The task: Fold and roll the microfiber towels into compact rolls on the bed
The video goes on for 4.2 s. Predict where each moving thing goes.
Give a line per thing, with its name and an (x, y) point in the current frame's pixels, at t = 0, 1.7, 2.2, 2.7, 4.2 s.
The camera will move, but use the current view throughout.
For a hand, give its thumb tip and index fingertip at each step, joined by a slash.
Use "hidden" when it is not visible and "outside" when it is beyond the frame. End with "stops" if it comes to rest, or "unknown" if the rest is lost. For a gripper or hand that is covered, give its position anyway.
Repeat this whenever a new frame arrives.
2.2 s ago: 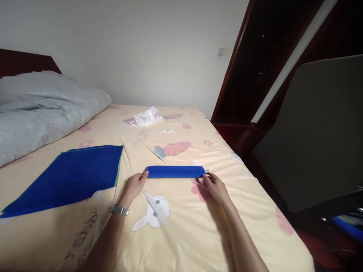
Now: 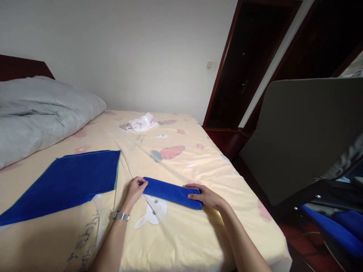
blue microfiber towel: (172, 193) outside hidden hidden hidden
blue towel with green trim: (68, 182) (68, 182) (68, 181) (72, 182) (154, 223)
left hand: (147, 181)/(145, 182) (165, 194)/(168, 194) (104, 184)/(104, 181) (118, 190)/(114, 189) (128, 182)/(123, 182)
right hand: (190, 197)/(186, 187) outside unknown

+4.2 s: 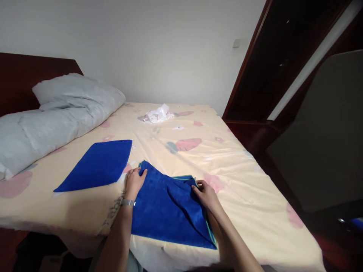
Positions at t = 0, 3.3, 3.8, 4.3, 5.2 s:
blue towel with green trim: (169, 208) (196, 129) (215, 200) (200, 179) (187, 175)
left hand: (145, 170)/(142, 169) (165, 132)/(164, 133) (126, 181)/(132, 172) unknown
right hand: (193, 185)/(194, 185) (235, 135)/(232, 142) (329, 233)/(314, 215) (309, 23)/(300, 42) unknown

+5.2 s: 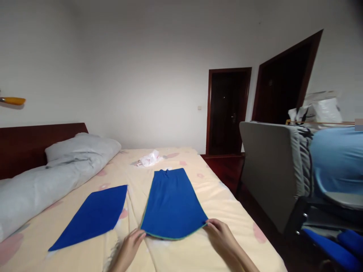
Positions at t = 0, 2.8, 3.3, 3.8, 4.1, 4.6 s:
blue towel with green trim: (172, 202) (174, 209) stops
left hand: (146, 233)/(148, 233) (142, 242)/(136, 254) (143, 236)/(138, 246) (143, 241)/(132, 250) (139, 252)/(130, 254) (143, 248)/(144, 241)

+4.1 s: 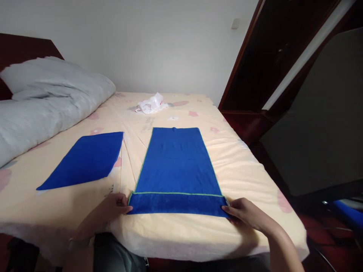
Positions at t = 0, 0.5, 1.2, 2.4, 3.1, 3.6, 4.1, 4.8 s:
blue towel with green trim: (178, 170) (177, 170) (177, 163) (178, 168) (178, 167) (178, 166) (177, 165) (177, 159)
left hand: (132, 207)/(122, 209) (136, 205)/(137, 198) (134, 185)/(134, 190) (139, 188)/(135, 195) (137, 189)/(132, 195) (154, 204)/(159, 186) (138, 193)/(144, 188) (143, 176)/(138, 183)
right hand: (222, 207)/(234, 221) (222, 214)/(218, 204) (220, 186)/(219, 189) (218, 192)/(221, 201) (223, 193)/(230, 204) (203, 206)/(196, 187) (221, 192)/(216, 189) (213, 174)/(216, 179)

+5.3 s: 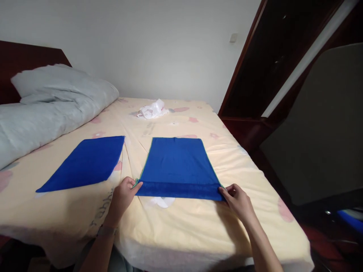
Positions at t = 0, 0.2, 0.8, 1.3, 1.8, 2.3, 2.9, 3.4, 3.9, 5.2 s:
blue towel with green trim: (178, 168) (178, 172) (177, 168) (178, 164) (179, 166) (177, 158) (177, 158) (179, 163) (179, 165) (178, 166)
left hand: (141, 184)/(134, 186) (140, 188)/(134, 187) (139, 181)/(140, 181) (142, 176)/(142, 175) (141, 184)/(147, 176) (143, 169)/(143, 172) (145, 165)/(142, 170) (146, 168)/(142, 167) (138, 175)/(144, 170) (143, 170)/(143, 167)
right hand: (219, 187)/(225, 193) (219, 195)/(221, 193) (218, 184)/(215, 187) (216, 180)/(216, 176) (218, 195)/(212, 183) (215, 171)/(213, 174) (211, 168)/(211, 165) (213, 173)/(214, 168) (219, 185)/(213, 178) (217, 176)/(214, 172)

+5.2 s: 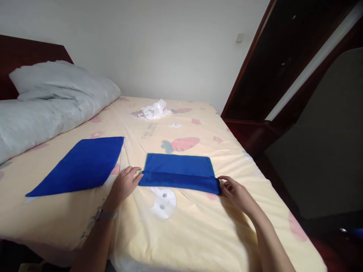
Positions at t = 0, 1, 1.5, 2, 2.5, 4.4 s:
blue towel with green trim: (179, 172) (179, 175) (179, 173) (180, 161) (186, 155) (215, 157)
blue microfiber towel: (84, 165) (84, 165) (84, 165) (84, 165) (84, 165) (137, 230)
left hand: (142, 175)/(142, 172) (143, 171)/(141, 169) (143, 175)/(146, 170) (151, 157)/(145, 164) (152, 150)/(145, 151) (191, 265)/(190, 256)
right hand: (221, 186)/(218, 180) (217, 179)/(217, 178) (215, 182)/(212, 173) (208, 161)/(211, 165) (219, 154)/(218, 151) unknown

